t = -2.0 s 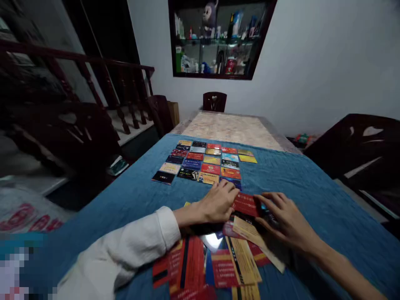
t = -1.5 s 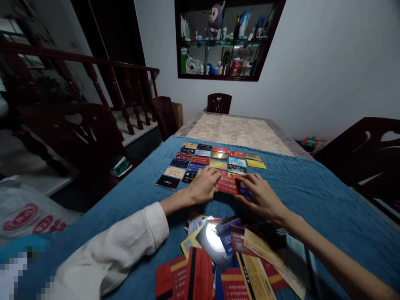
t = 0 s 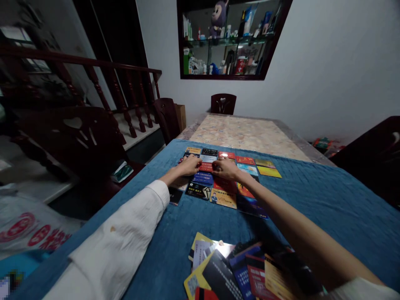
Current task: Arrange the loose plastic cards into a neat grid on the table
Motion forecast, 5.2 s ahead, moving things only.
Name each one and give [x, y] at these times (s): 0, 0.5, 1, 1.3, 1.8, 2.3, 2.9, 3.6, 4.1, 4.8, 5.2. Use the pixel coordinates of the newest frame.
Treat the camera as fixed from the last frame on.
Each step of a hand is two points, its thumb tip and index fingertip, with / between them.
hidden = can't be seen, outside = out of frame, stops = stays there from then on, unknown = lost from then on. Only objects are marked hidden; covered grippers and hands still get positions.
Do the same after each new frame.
pale silver-blue plastic card: outside outside outside outside outside outside outside [305, 277] [306, 280] [315, 276] [305, 261]
gold VIP card: [279, 279] [279, 279] [279, 279] [279, 279] [279, 279] [279, 279] [264, 250] [251, 225] [263, 245] stops
left hand: [197, 170]/[201, 167] [196, 169]/[201, 169] [196, 168]/[200, 169] [201, 167]/[203, 169] [223, 188]/[223, 194] [276, 249]/[277, 249] outside outside/[285, 273] outside/[286, 276] [303, 287]/[296, 283] [284, 258]/[291, 260]
right hand: [212, 172]/[213, 168] [214, 173]/[213, 171] [214, 171]/[212, 168] [222, 171]/[218, 168] [243, 186]/[241, 187] [286, 220]/[281, 219] [312, 256]/[300, 249] [323, 288]/[298, 256] outside/[300, 260] [336, 289]/[312, 273] [331, 268]/[305, 249]

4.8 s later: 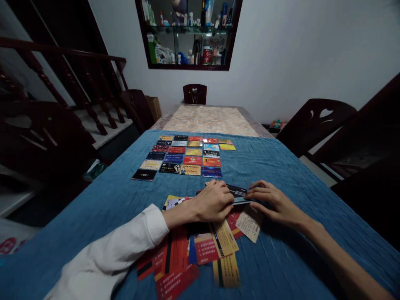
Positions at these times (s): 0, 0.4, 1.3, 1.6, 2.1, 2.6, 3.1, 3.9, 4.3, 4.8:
pale silver-blue plastic card: [240, 200] [237, 194] [234, 190] [233, 188] [230, 186] [220, 180] [203, 168] [180, 146] [178, 141] [179, 143]
left hand: [232, 207]/[230, 207] [224, 196]/[229, 197] [219, 188]/[228, 185] [219, 185]/[227, 182] [217, 186]/[226, 179] [211, 185]/[217, 172] [193, 175]/[199, 163] [173, 152]/[176, 147] [170, 146]/[174, 142] [171, 147]/[175, 143]
right hand: [250, 204]/[241, 200] [250, 195]/[239, 189] [246, 193]/[240, 183] [243, 192]/[240, 182] [242, 190]/[237, 179] [231, 185]/[227, 174] [212, 175]/[206, 162] [189, 151]/[188, 149] [186, 146]/[185, 144] [185, 147]/[184, 145]

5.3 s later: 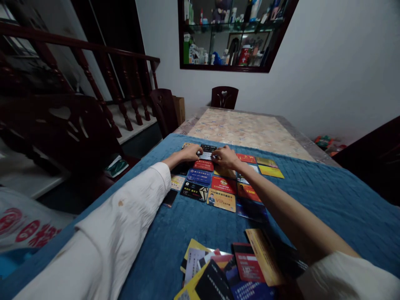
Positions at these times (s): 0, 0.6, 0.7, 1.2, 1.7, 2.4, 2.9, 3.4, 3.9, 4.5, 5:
black plastic card: [289, 255] [289, 255] [289, 255] [289, 255] [289, 255] [289, 255] [290, 255] [287, 260] [289, 264] [294, 253] [293, 247]
left hand: [197, 158]/[202, 155] [197, 157]/[202, 155] [197, 157]/[202, 155] [199, 156]/[203, 156] [212, 167]/[215, 171] [261, 238]/[263, 236] [290, 274]/[280, 250] [294, 290]/[276, 260] [289, 282]/[274, 268] [273, 244]/[276, 251] [273, 241]/[292, 239]
right hand: [213, 159]/[212, 158] [213, 160]/[212, 159] [213, 159]/[212, 159] [218, 160]/[214, 157] [233, 170]/[230, 171] [274, 217]/[268, 214] [297, 267]/[288, 247] [298, 279]/[286, 253] [304, 289]/[292, 269] [325, 274]/[303, 257] [325, 265]/[306, 246]

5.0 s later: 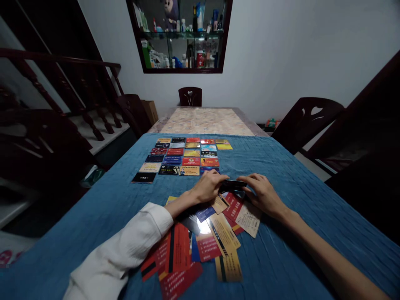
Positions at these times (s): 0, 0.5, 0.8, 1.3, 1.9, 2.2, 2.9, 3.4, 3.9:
black plastic card: [233, 186] [232, 185] [231, 185] [230, 181] [221, 177] [212, 172] [189, 158] [179, 145] [177, 139]
left hand: [220, 184]/[230, 180] [219, 187]/[229, 181] [219, 185]/[228, 180] [216, 183]/[226, 175] [210, 179]/[220, 171] [203, 178]/[212, 166] [183, 165]/[189, 154] [174, 151]/[178, 144] [172, 144]/[175, 139]
right hand: [244, 186]/[236, 180] [244, 187]/[233, 181] [242, 188]/[234, 181] [240, 187]/[233, 174] [233, 182]/[227, 170] [225, 177]/[217, 163] [200, 164]/[195, 153] [189, 151]/[184, 142] [186, 144]/[182, 138]

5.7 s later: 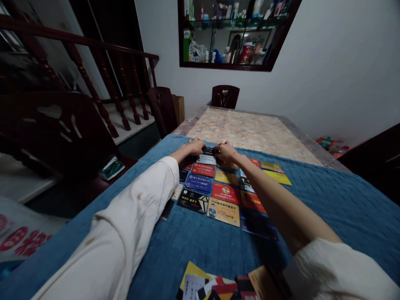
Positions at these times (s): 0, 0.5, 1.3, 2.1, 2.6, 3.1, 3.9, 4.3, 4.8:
gold VIP card: [264, 284] [264, 284] [264, 284] [264, 284] [264, 287] [258, 286] [262, 292] [267, 278] [267, 261]
right hand: [215, 155]/[212, 151] [216, 153]/[213, 150] [229, 163]/[226, 165] [274, 237]/[269, 235] outside/[272, 282] outside/[262, 291] outside/[264, 299] outside [294, 291]/[280, 282]

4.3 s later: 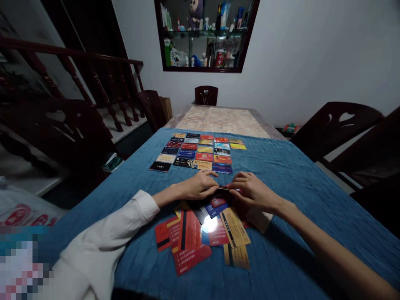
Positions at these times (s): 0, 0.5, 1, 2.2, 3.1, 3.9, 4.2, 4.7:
gold VIP card: [224, 188] [226, 184] [222, 180] [207, 175] [204, 176] [203, 165] stops
left hand: [217, 189]/[217, 195] [214, 182]/[218, 185] [209, 181]/[216, 183] [197, 175]/[204, 170] [195, 182]/[200, 170] [193, 168]/[199, 159] [194, 169]/[197, 164] [194, 169]/[198, 166]
right hand: [230, 192]/[226, 192] [235, 188]/[230, 188] [234, 182]/[232, 184] [213, 175]/[210, 172] [213, 181]/[208, 170] [211, 170]/[208, 160] [210, 171]/[209, 166] [210, 171]/[209, 168]

